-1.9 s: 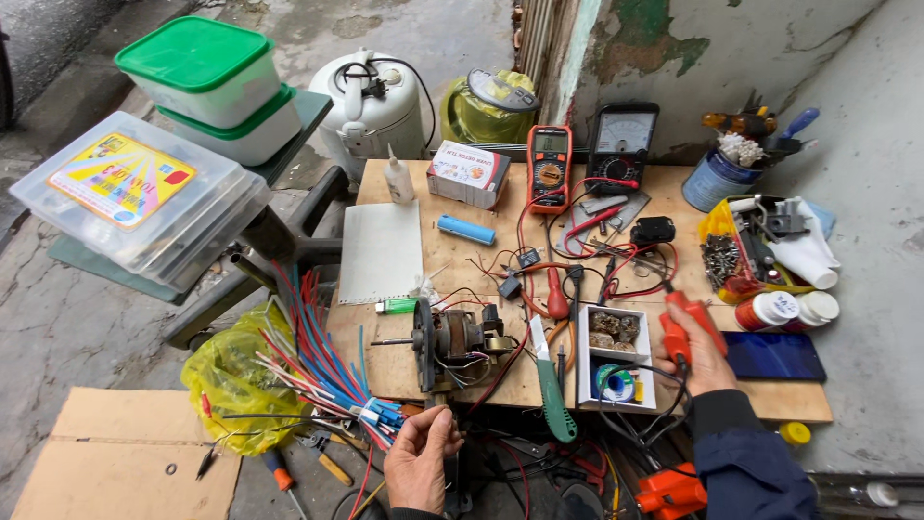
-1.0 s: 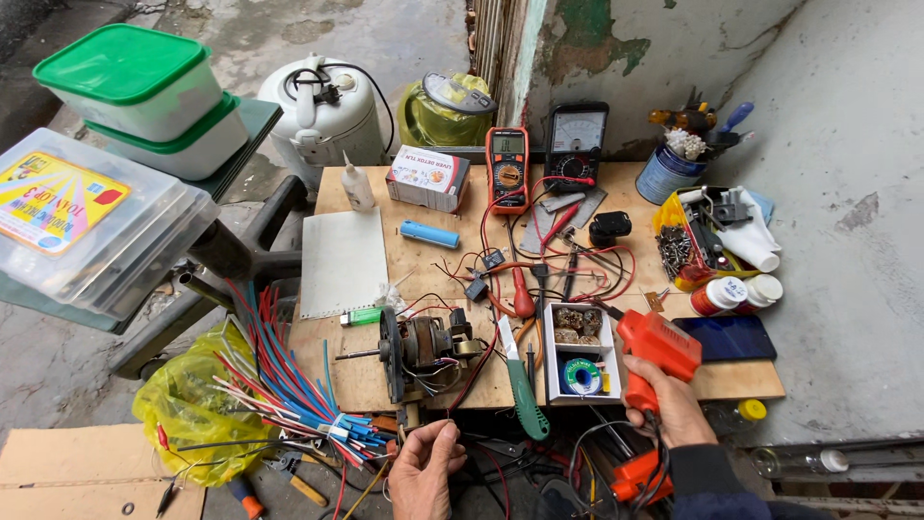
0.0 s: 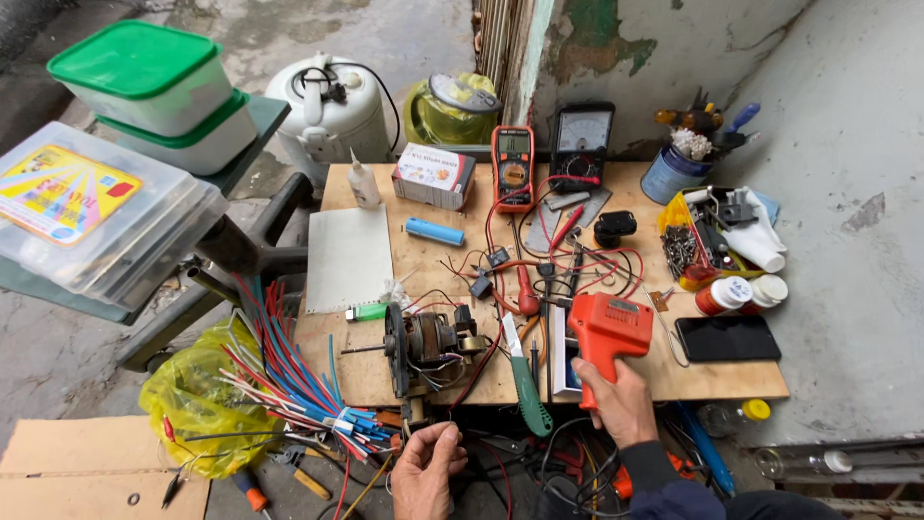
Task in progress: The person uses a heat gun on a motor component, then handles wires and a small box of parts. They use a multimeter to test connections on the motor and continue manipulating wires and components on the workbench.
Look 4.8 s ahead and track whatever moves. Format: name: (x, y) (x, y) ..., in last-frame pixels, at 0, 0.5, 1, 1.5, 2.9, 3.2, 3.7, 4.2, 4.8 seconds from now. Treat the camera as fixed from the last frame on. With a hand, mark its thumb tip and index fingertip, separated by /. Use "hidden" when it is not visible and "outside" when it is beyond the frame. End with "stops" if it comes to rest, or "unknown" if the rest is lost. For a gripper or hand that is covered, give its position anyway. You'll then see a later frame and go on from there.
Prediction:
thin motor lead wires: (449, 404) (446, 398) (446, 417) (441, 394) (431, 382) stops
left hand: (452, 428)/(454, 430) (444, 420)/(445, 418) (461, 434)/(463, 435) (424, 418)/(429, 407) (424, 385)/(433, 390) (427, 384)/(431, 395) (429, 390)/(431, 402) (430, 392)/(430, 395) (425, 401)/(424, 390)
right hand: (578, 361)/(593, 386) (524, 398)/(524, 389) (461, 419)/(462, 417) (489, 363)/(489, 361) (441, 402)/(436, 394) (439, 411)/(434, 390) (438, 407)/(438, 405) (439, 406)/(438, 410) (459, 369)/(452, 356)

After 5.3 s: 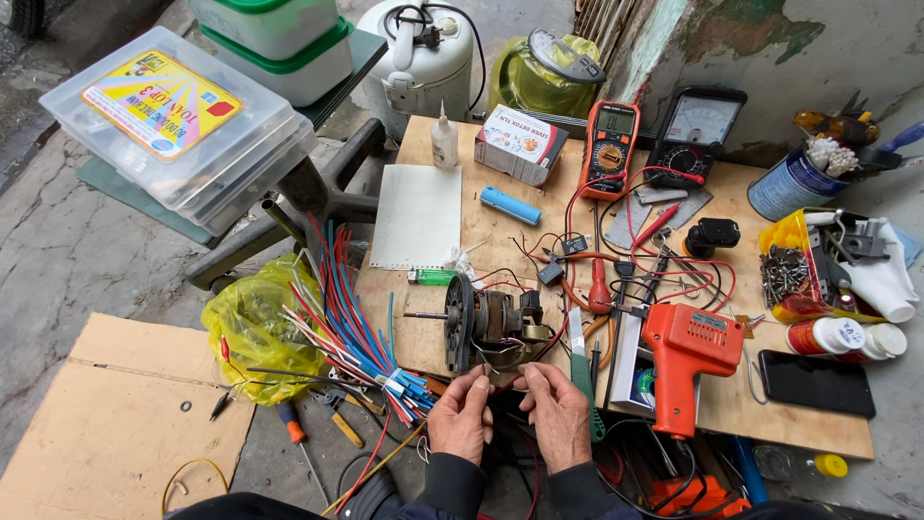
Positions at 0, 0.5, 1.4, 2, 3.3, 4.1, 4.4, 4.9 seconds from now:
left hand: (485, 380)/(485, 369) (491, 383)/(490, 389) (475, 388)/(479, 388) (473, 386)/(479, 391) (482, 384)/(485, 396) (494, 366)/(494, 377) stops
right hand: (530, 370)/(518, 370) (535, 384)/(527, 381) (496, 384)/(495, 386) (492, 390)/(491, 390) (500, 376)/(498, 380) (505, 379)/(508, 386) (514, 382)/(516, 390) (621, 376)/(624, 376)

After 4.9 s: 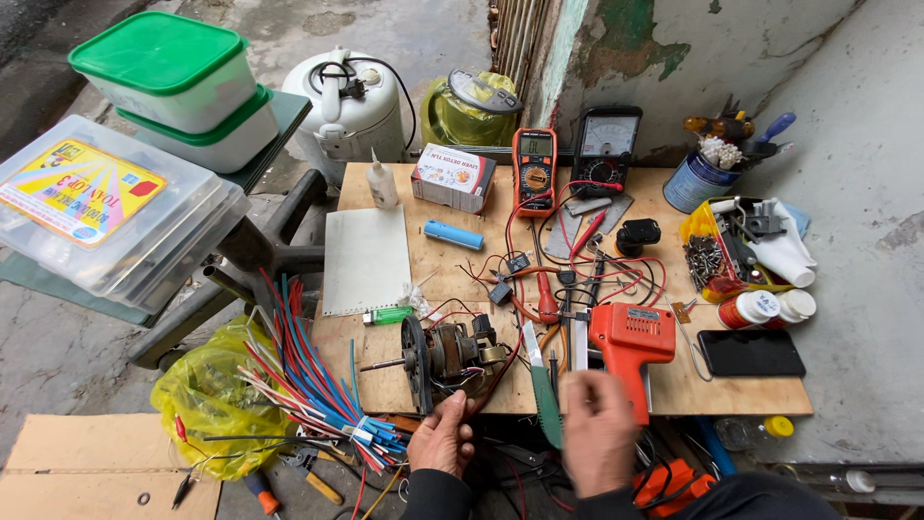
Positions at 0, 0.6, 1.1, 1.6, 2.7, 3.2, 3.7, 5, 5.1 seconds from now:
orange soldering gun: (630, 339) (660, 332) (674, 341) stops
red multimeter probe: hidden hidden hidden hidden hidden hidden (506, 491) (487, 422) (487, 420)
black multimeter probe: hidden hidden hidden hidden hidden hidden (466, 474) (459, 440) (458, 440)
left hand: (460, 393)/(461, 400) (457, 395)/(455, 397) (462, 400)/(455, 396) (464, 401)/(459, 399) (522, 431)/(538, 426) (485, 501)/(495, 486) (488, 471)/(503, 464) (446, 412)/(456, 405) (444, 415)/(454, 407)
right hand: (570, 383)/(573, 383) (640, 375)/(650, 369) (672, 378)/(663, 375) (596, 422)/(589, 420) (585, 470)/(525, 461) (644, 468)/(614, 466) (618, 515)/outside (478, 400)/(466, 390) (478, 398)/(467, 388)

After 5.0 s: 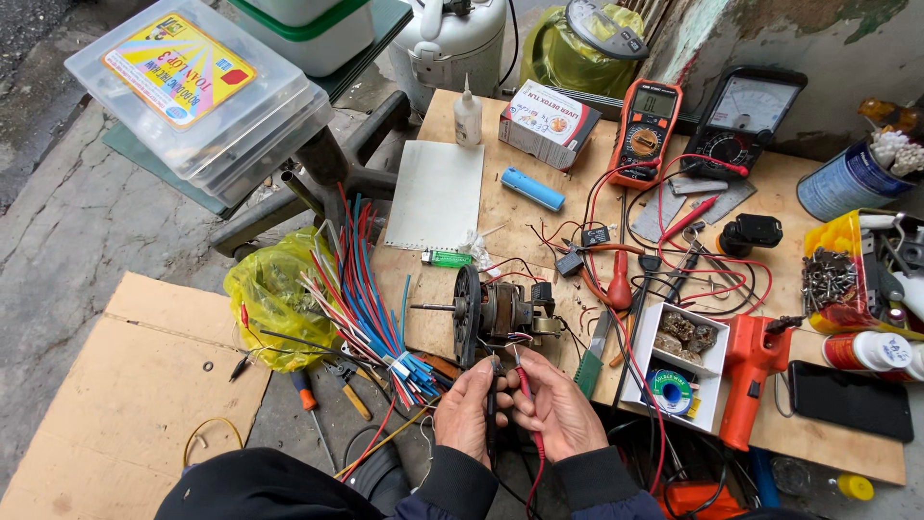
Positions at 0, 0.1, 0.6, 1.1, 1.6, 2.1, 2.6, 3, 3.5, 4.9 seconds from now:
left hand: (486, 366)/(497, 361) (484, 368)/(495, 362) (481, 377)/(488, 370) (487, 381)/(497, 370) (490, 380)/(498, 370) (490, 377)/(497, 369) (496, 381)/(506, 372) stops

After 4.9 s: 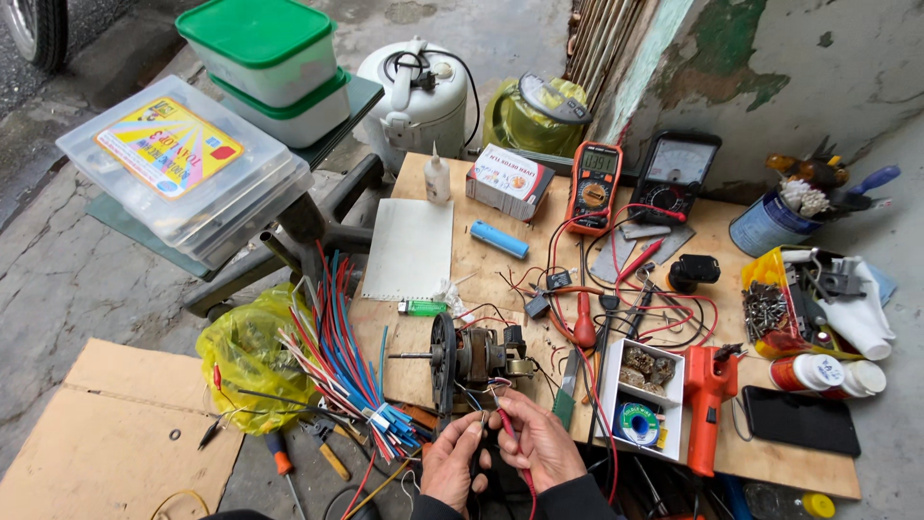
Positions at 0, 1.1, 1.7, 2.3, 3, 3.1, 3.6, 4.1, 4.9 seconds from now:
left hand: (478, 424)/(485, 415) (479, 427)/(488, 416) (479, 427)/(486, 417) (478, 428)/(484, 418) (473, 425)/(477, 421) (468, 426)/(473, 420) (462, 423)/(475, 419) (451, 412)/(485, 415) (468, 410)/(474, 407)
right hand: (499, 401)/(493, 390) (502, 404)/(493, 394) (501, 404)/(492, 395) (500, 403)/(493, 390) (501, 403)/(495, 394) (501, 402)/(495, 394) (493, 412)/(487, 409) (491, 405)/(492, 425) (482, 405)/(485, 421)

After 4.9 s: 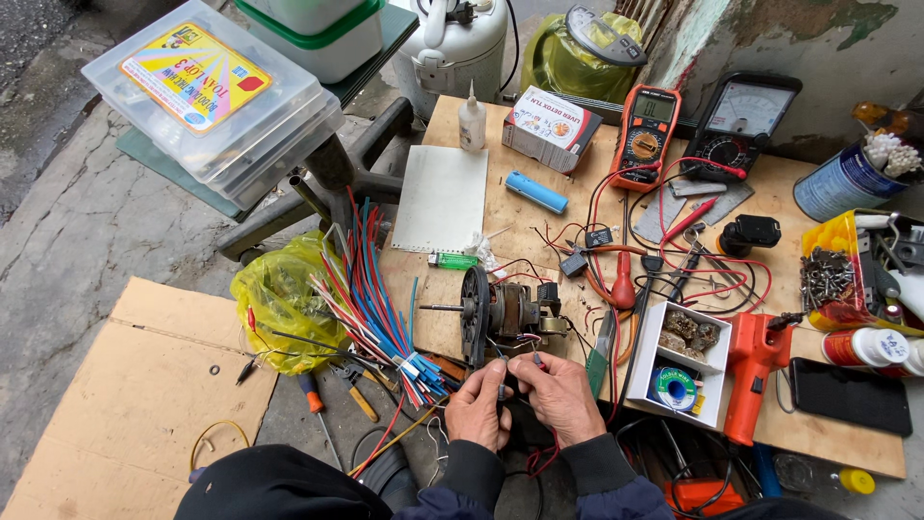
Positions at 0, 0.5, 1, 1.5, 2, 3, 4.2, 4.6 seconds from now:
red multimeter probe: (541, 368) (560, 371) (543, 439) (556, 460) (546, 450) (589, 392) (533, 388) (534, 387)
black multimeter probe: (501, 396) (496, 397) (504, 398) (534, 414) (522, 411) (512, 420) (498, 422) (498, 420)
left hand: (497, 364)/(503, 361) (497, 359)/(507, 367) (499, 363)/(507, 370) (511, 368)/(501, 361) (513, 367)/(510, 363) (518, 385)/(506, 363) (504, 392)/(491, 371) (505, 392)/(493, 370)
right hand: (513, 360)/(515, 375) (532, 354)/(528, 369) (510, 424)/(514, 421) (527, 441)/(522, 429) (517, 436)/(511, 429) (574, 372)/(571, 369) (528, 361)/(527, 349) (529, 364)/(525, 350)

